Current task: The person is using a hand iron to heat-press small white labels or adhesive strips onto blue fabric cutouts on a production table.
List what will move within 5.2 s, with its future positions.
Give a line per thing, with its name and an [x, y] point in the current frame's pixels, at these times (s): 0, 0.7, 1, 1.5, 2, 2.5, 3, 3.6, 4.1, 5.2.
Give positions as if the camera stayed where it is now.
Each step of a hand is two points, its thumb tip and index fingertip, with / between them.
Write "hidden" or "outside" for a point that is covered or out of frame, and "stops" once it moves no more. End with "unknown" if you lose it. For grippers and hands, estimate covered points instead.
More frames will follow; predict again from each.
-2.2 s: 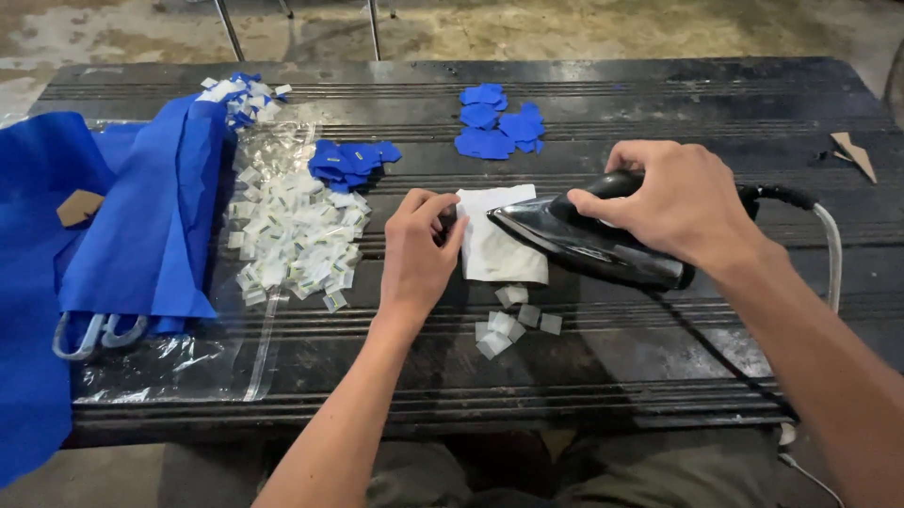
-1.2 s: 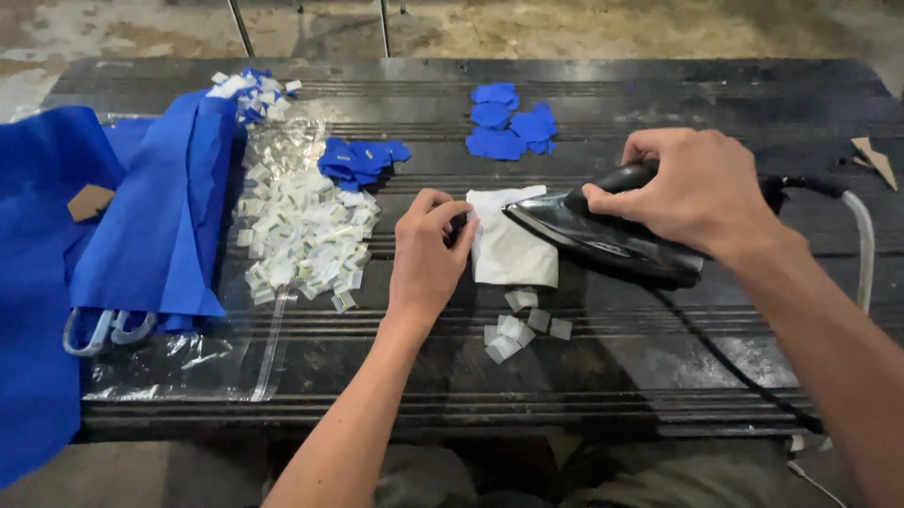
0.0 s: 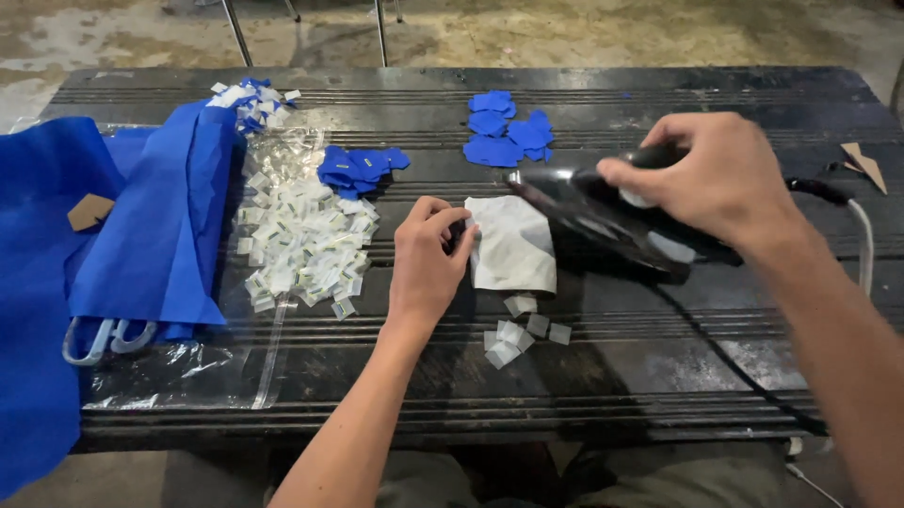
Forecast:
black clothes iron: [624, 214] [641, 113] [652, 113] [649, 125] stops
white pressing cloth: [511, 244] [511, 244] [511, 244] [511, 244] [511, 244] [506, 217] [507, 203] [496, 189] [456, 205] [435, 214]
left hand: [475, 228]/[473, 217] [475, 228]/[472, 215] [471, 229]/[469, 206] [532, 293]/[524, 222] [511, 296]/[518, 226] [492, 244]/[501, 230] [483, 223]/[491, 224] [459, 208]/[474, 190] [454, 226]/[458, 222] [462, 231]/[459, 222]
right hand: [603, 168]/[639, 174] [711, 106]/[708, 126] [715, 113]/[705, 132] [720, 119]/[733, 142] [589, 226]/[592, 221] [572, 229]/[563, 222] [530, 233]/[517, 228] [520, 243]/[516, 236] [520, 240]/[518, 232] [515, 228]/[518, 211]

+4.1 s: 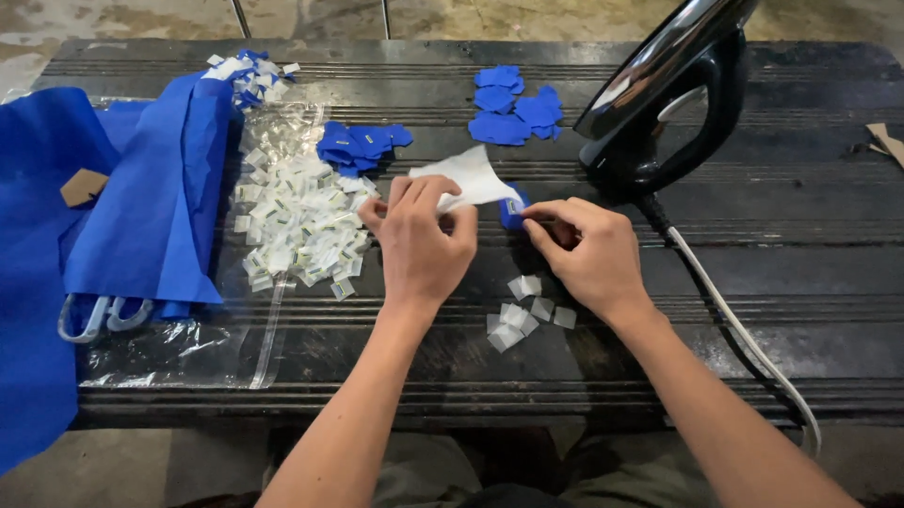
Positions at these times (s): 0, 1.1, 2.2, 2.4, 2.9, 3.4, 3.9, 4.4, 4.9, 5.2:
white pressing cloth: [460, 183] [439, 193] [423, 202] stops
left hand: [458, 205]/[463, 201] [466, 211]/[464, 201] [502, 224]/[509, 193] [502, 224]/[508, 191] [502, 223]/[509, 191] [501, 222]/[510, 191] [500, 222]/[508, 190] [500, 223]/[508, 190] [500, 223]/[509, 191] [499, 220]/[502, 185]
right hand: [527, 220]/[525, 213] [522, 208]/[526, 190] [524, 206]/[525, 192] [529, 206]/[525, 195] [533, 201]/[527, 196] [525, 204]/[524, 190] [526, 204]/[521, 191] [525, 204]/[518, 189] [527, 205]/[522, 195] [536, 202]/[534, 194]

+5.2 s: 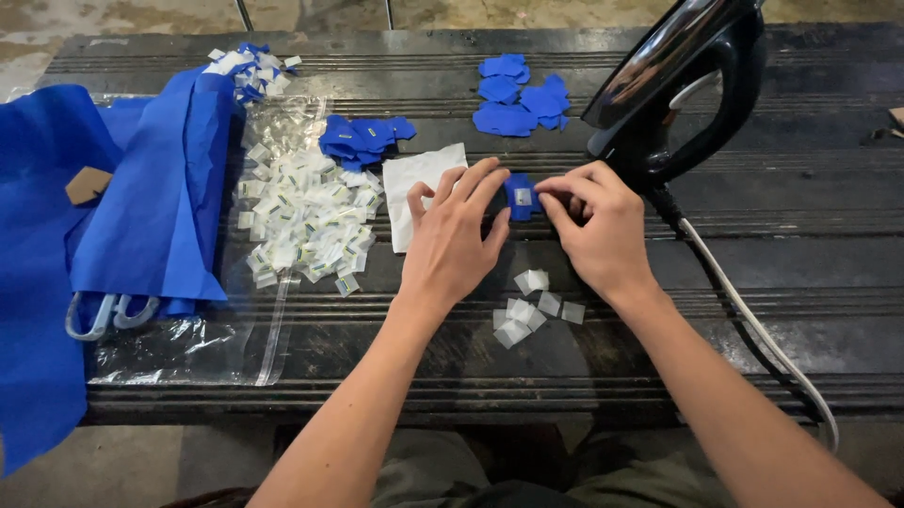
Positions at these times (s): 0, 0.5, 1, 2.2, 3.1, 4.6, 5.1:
black clothes iron: [681, 85] [681, 85] [681, 85] [682, 92] [656, 211] [677, 70] [682, 72]
white pressing cloth: [425, 196] [423, 187] [509, 199] [506, 209] stops
left hand: [503, 213]/[507, 177] [467, 195]/[456, 184] [566, 208]/[542, 186] [521, 226]/[500, 189] [525, 235]/[497, 184] [526, 236]/[497, 189] [520, 231]/[493, 183]
right hand: [542, 193]/[539, 186] [544, 199]/[543, 191] [576, 179]/[575, 177] [727, 38]/[743, 64] [584, 159]/[686, 167] [779, 14]/[739, 62] [763, 58]/[729, 94]

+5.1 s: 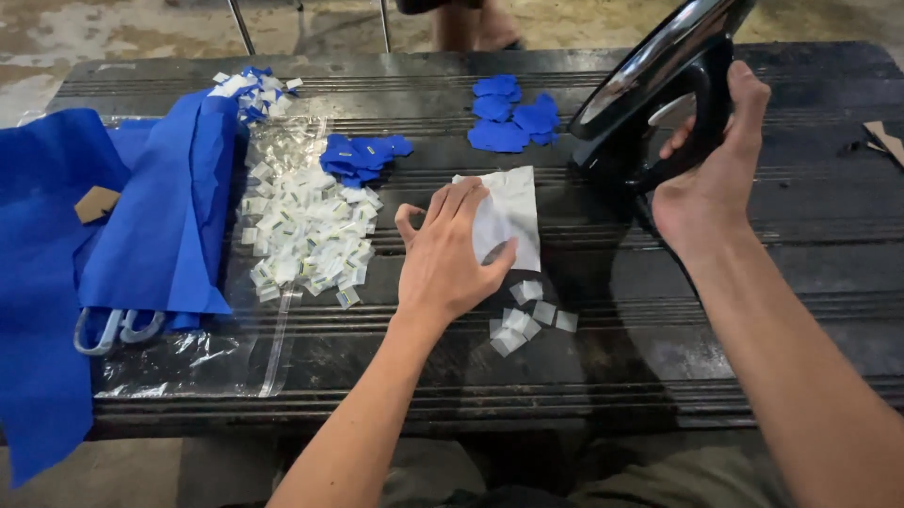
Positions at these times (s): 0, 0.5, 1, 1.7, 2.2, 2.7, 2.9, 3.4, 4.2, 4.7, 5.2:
white pressing cloth: [500, 220] [500, 220] [500, 220] [496, 217] [498, 225] [497, 229] [496, 232] [441, 208] [428, 200] stops
left hand: [514, 242]/[487, 197] [520, 240]/[500, 189] [498, 234]/[503, 218] [489, 226]/[502, 218] [490, 225]/[500, 215] [486, 231]/[495, 216] [480, 222]/[493, 217] [448, 205]/[441, 174] [505, 228]/[509, 176] [502, 233]/[495, 167] [501, 235]/[495, 168]
right hand: [734, 81]/[705, 112] [726, 82]/[723, 114] [521, 209]/[534, 190] [531, 199]/[541, 180] [525, 203]/[526, 199] [510, 215]/[514, 210] [537, 206]/[520, 204] [524, 214]/[519, 207] [516, 221]/[519, 200] [519, 215]/[520, 199] [523, 217]/[520, 210]

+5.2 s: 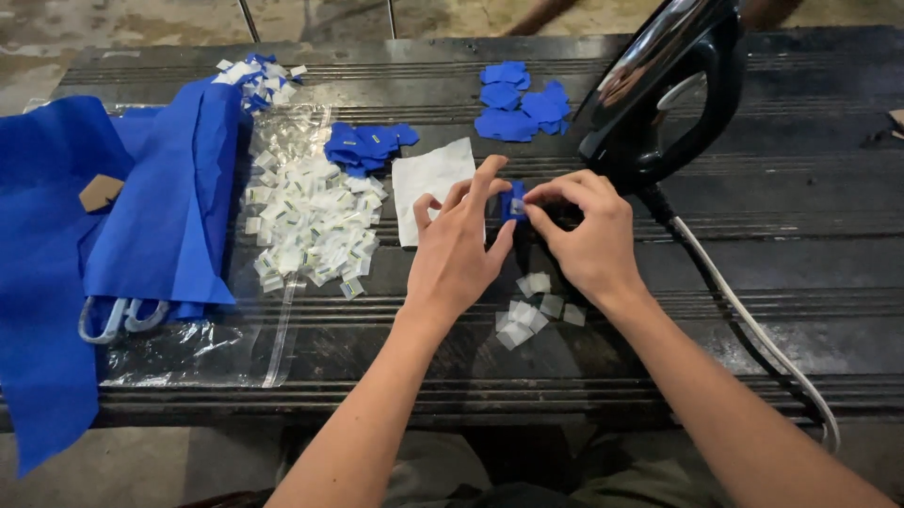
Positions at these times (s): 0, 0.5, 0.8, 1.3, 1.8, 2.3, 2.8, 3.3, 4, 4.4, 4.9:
small translucent label backing: [517, 206] [518, 208] [522, 211] hidden hidden hidden hidden [525, 224] [519, 208] [516, 212] [513, 214]
left hand: [507, 227]/[502, 157] [507, 227]/[501, 157] [508, 227]/[500, 158] [509, 230]/[510, 182] [505, 232]/[499, 182] [507, 231]/[501, 180] [510, 229]/[504, 178] [500, 217]/[501, 171] [515, 228]/[522, 193] [512, 224]/[521, 190] [512, 216]/[517, 200]
right hand: [530, 208]/[527, 201] [531, 211]/[528, 204] [530, 211]/[530, 205] [545, 217]/[548, 217] [545, 220]/[544, 221] [536, 225]/[536, 222] [540, 221]/[539, 222] [533, 221]/[530, 212] [525, 208]/[527, 197] [512, 215]/[522, 193] [558, 178]/[549, 181]

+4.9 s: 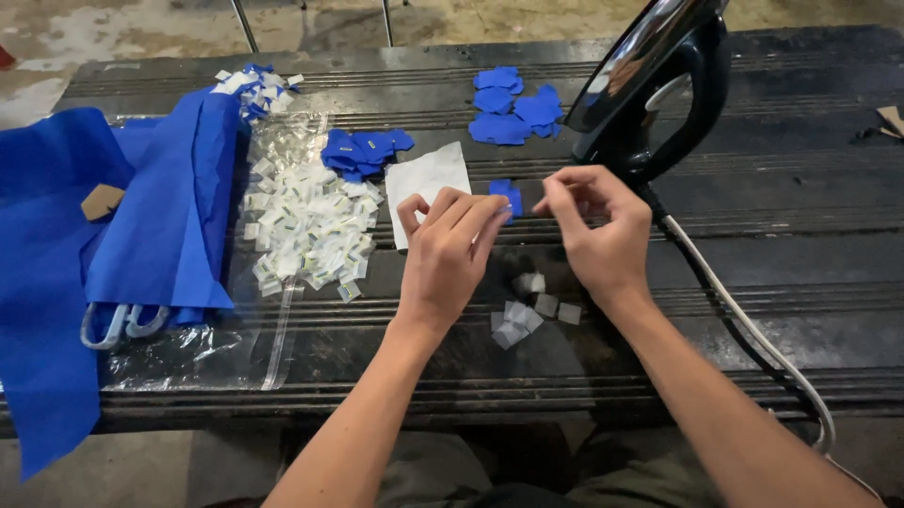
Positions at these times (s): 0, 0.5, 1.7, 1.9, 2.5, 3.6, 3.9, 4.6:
blue fabric cutout: [506, 199] [506, 199] [506, 198] [511, 195] [446, 148] [383, 147] stops
small translucent label backing: [506, 214] [531, 281] stops
left hand: [504, 216]/[508, 200] [527, 296]/[534, 272] [499, 204]/[494, 190] [503, 205]/[504, 183] [449, 156]/[445, 152] [466, 198]/[464, 189] [498, 169]/[501, 157] [523, 159]/[506, 139]
right hand: [547, 178]/[539, 180] [562, 185]/[551, 187] [516, 208]/[524, 196] [518, 206]/[526, 199] [521, 198]/[523, 202] [522, 203]/[521, 209] [520, 202]/[523, 207] [524, 199]/[526, 202]

